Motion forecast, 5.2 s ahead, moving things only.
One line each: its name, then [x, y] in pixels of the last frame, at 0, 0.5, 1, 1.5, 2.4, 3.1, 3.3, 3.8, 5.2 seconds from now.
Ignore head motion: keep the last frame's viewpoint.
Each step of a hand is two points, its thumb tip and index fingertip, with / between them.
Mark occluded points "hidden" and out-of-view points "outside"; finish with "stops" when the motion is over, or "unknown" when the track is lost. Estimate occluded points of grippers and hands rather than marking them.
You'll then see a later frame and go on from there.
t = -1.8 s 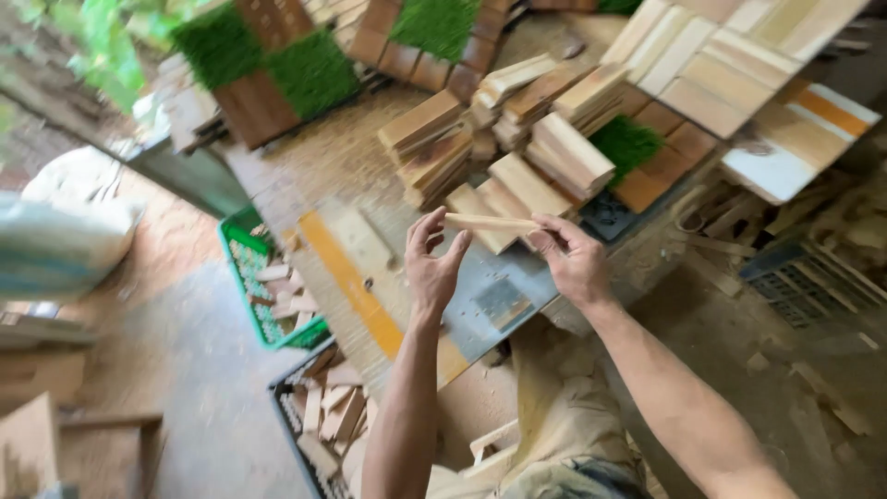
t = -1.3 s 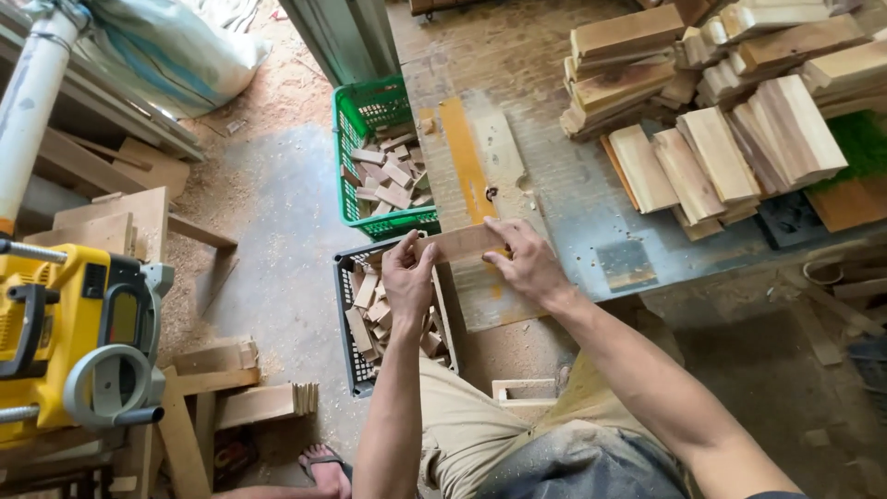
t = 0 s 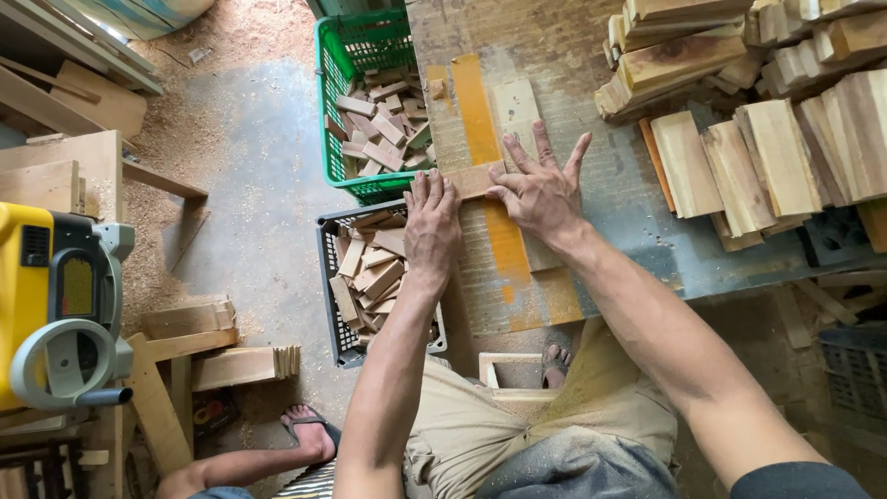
small wooden slat: [468, 182] [465, 145] [474, 142] [459, 204] [470, 217] [467, 175] [465, 166] [465, 146] [472, 225]
left hand: [459, 201]/[450, 180] [455, 160]/[449, 141] [458, 167]/[452, 138] [482, 203]/[454, 188] [474, 234]/[451, 212] [470, 190]/[447, 171] [470, 181]/[447, 162] [467, 159]/[444, 139] [430, 244]/[422, 219]
right hand: [488, 190]/[492, 175] [487, 152]/[486, 138] [498, 147]/[495, 116] [494, 232]/[492, 198] [486, 227]/[488, 207] [485, 185]/[482, 169] [484, 175]/[481, 159] [485, 154]/[480, 146] [562, 206]/[551, 186]

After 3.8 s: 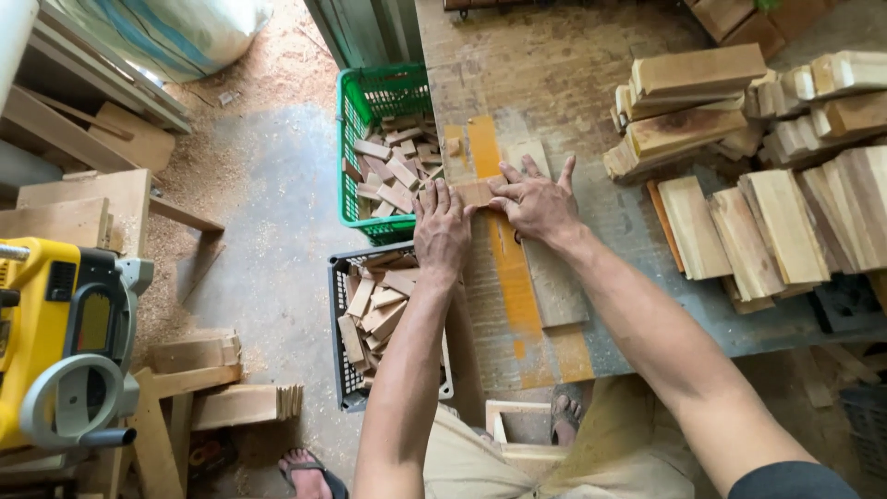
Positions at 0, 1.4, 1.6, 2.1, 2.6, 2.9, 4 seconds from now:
small wooden slat: [473, 193] [478, 268] [403, 172] hidden hidden hidden hidden
small wooden slat: [789, 226] [789, 226] [789, 226] [789, 226] [757, 266] [768, 271] [494, 354]
left hand: [475, 205]/[453, 185] [437, 285]/[431, 261] [377, 199]/[358, 191] [563, 206]/[553, 179] [739, 237]/[730, 199] [731, 247]/[726, 217] [484, 369]/[499, 370]
right hand: [492, 201]/[487, 193] [564, 254]/[553, 235] [601, 262]/[590, 243] [758, 317]/[757, 299] [733, 308]/[766, 296] [735, 318]/[776, 303] [518, 357]/[517, 327]

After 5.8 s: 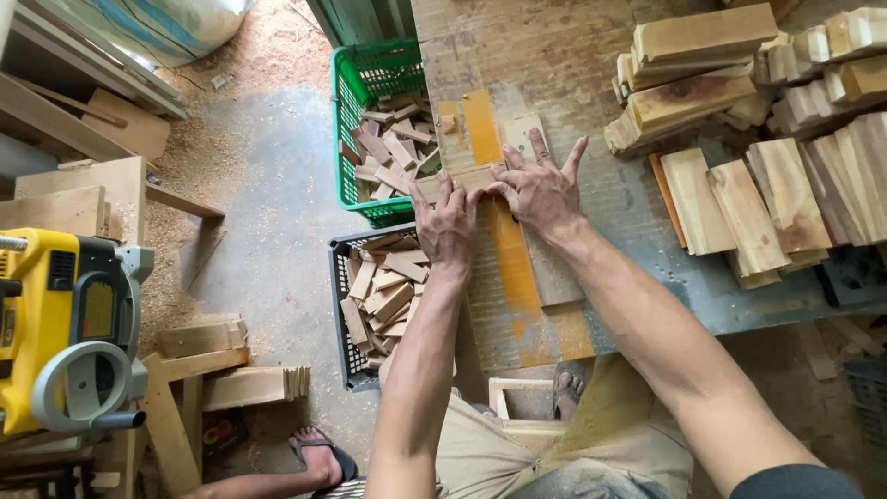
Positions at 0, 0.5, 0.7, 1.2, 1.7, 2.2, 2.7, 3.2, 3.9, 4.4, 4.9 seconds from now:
small wooden slat: [464, 184] [477, 161] [479, 166] [467, 251] [471, 278] [475, 249] [471, 201] [466, 175] [470, 136] [491, 185] [484, 259]
left hand: [482, 188]/[459, 180] [481, 165]/[463, 164] [475, 181]/[468, 155] [454, 245]/[420, 216] [456, 279]/[428, 260] [474, 264]/[464, 243] [468, 217]/[458, 196] [465, 192]/[456, 172] [462, 158]/[447, 124] [474, 204]/[470, 168] [468, 275]/[464, 250]
right hand: [489, 186]/[491, 172] [498, 165]/[492, 150] [540, 168]/[525, 151] [493, 274]/[490, 240] [500, 288]/[502, 260] [494, 257]/[499, 235] [489, 209]/[491, 190] [488, 183]/[487, 165] [494, 146]/[490, 125] [522, 173]/[520, 149] [525, 222]/[504, 192]

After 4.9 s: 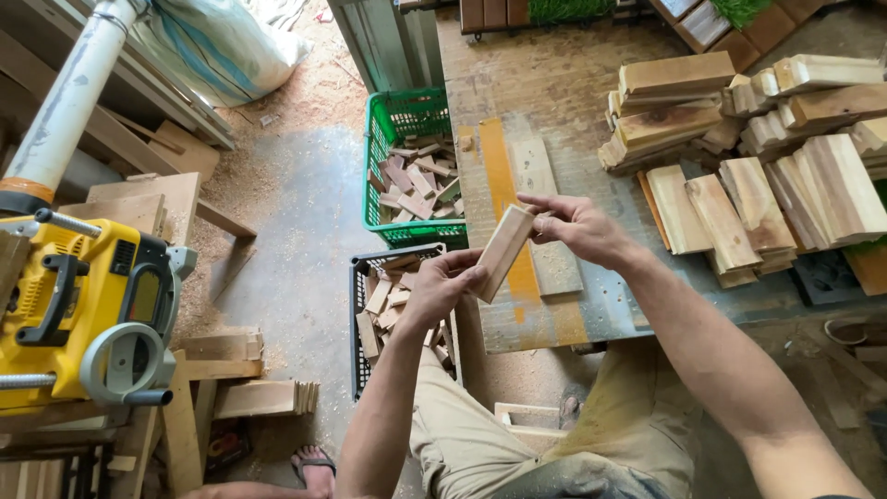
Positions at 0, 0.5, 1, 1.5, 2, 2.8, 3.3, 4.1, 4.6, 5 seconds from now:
small wooden slat: [848, 187] [848, 187] [822, 215] [812, 261] [584, 277] [511, 286] [507, 244] [508, 218] [502, 191] [508, 188]
left hand: [487, 269]/[483, 250] [443, 175]/[422, 172] [726, 233]/[722, 209] [793, 248]/[798, 209] [546, 284]/[527, 261] [509, 305]/[497, 287] [503, 256]/[493, 242] [502, 229]/[493, 216] [497, 201]/[489, 190] [495, 207]/[494, 189]
right hand: [539, 223]/[521, 197] [638, 245]/[634, 211] [810, 261]/[855, 254] [872, 308]/outside [624, 296]/[647, 256] [523, 297]/[534, 282] [521, 250]/[528, 239] [526, 223]/[527, 212] [524, 196]/[522, 185] [551, 208]/[548, 187]

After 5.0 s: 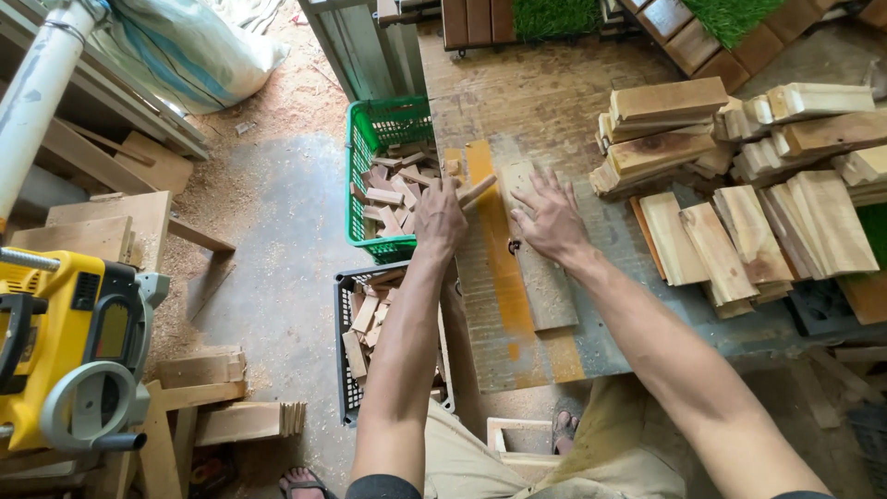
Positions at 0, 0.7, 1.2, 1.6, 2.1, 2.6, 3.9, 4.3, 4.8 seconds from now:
small wooden slat: [471, 193] [468, 308] [469, 287] [466, 256] [465, 237] [465, 218] [504, 211] [495, 221] [373, 156]
left hand: [457, 212]/[455, 195] [442, 305]/[411, 293] [462, 304]/[452, 289] [460, 273]/[451, 257] [459, 254]/[451, 238] [458, 234]/[450, 219] [490, 228]/[505, 218] [454, 242]/[447, 217] [355, 181]/[367, 190]
right hand: [510, 214]/[507, 193] [482, 322]/[477, 293] [485, 298]/[492, 281] [484, 264]/[488, 251] [485, 244]/[488, 233] [484, 224]/[484, 214] [532, 203]/[530, 176] [543, 205]/[542, 175] [545, 221]/[539, 200]

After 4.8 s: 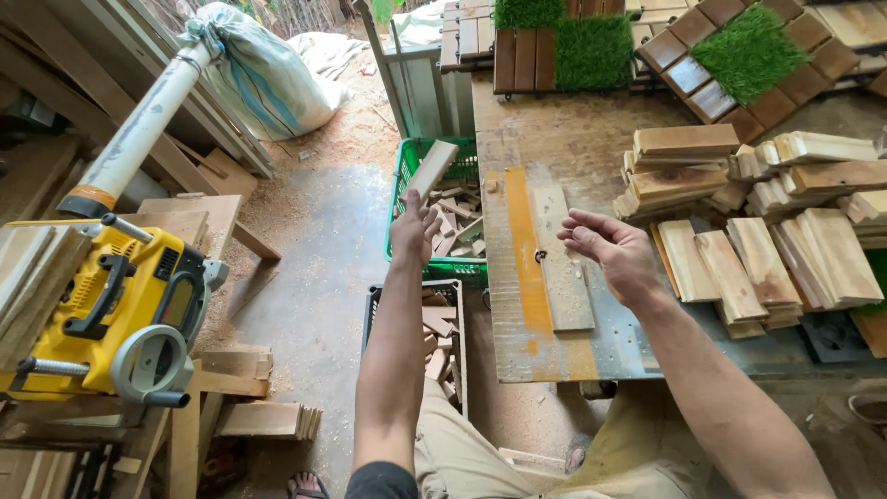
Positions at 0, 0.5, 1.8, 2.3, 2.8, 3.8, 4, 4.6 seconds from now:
small wooden slat: [764, 262] [764, 262] [516, 317] [509, 323] [518, 294] [520, 243] [520, 234] [523, 230]
left hand: [411, 189]/[418, 202] [556, 221]/[545, 211] [493, 314]/[478, 288] [494, 328]/[484, 310] [519, 306]/[505, 289] [521, 250]/[505, 237] [520, 243]/[505, 230] [521, 239]/[514, 232]
right hand: [577, 230]/[573, 212] [720, 288]/[723, 273] [551, 342]/[546, 317] [533, 336]/[541, 316] [531, 301]/[538, 285] [535, 248]/[535, 234] [536, 241]/[535, 226] [537, 237]/[535, 223]

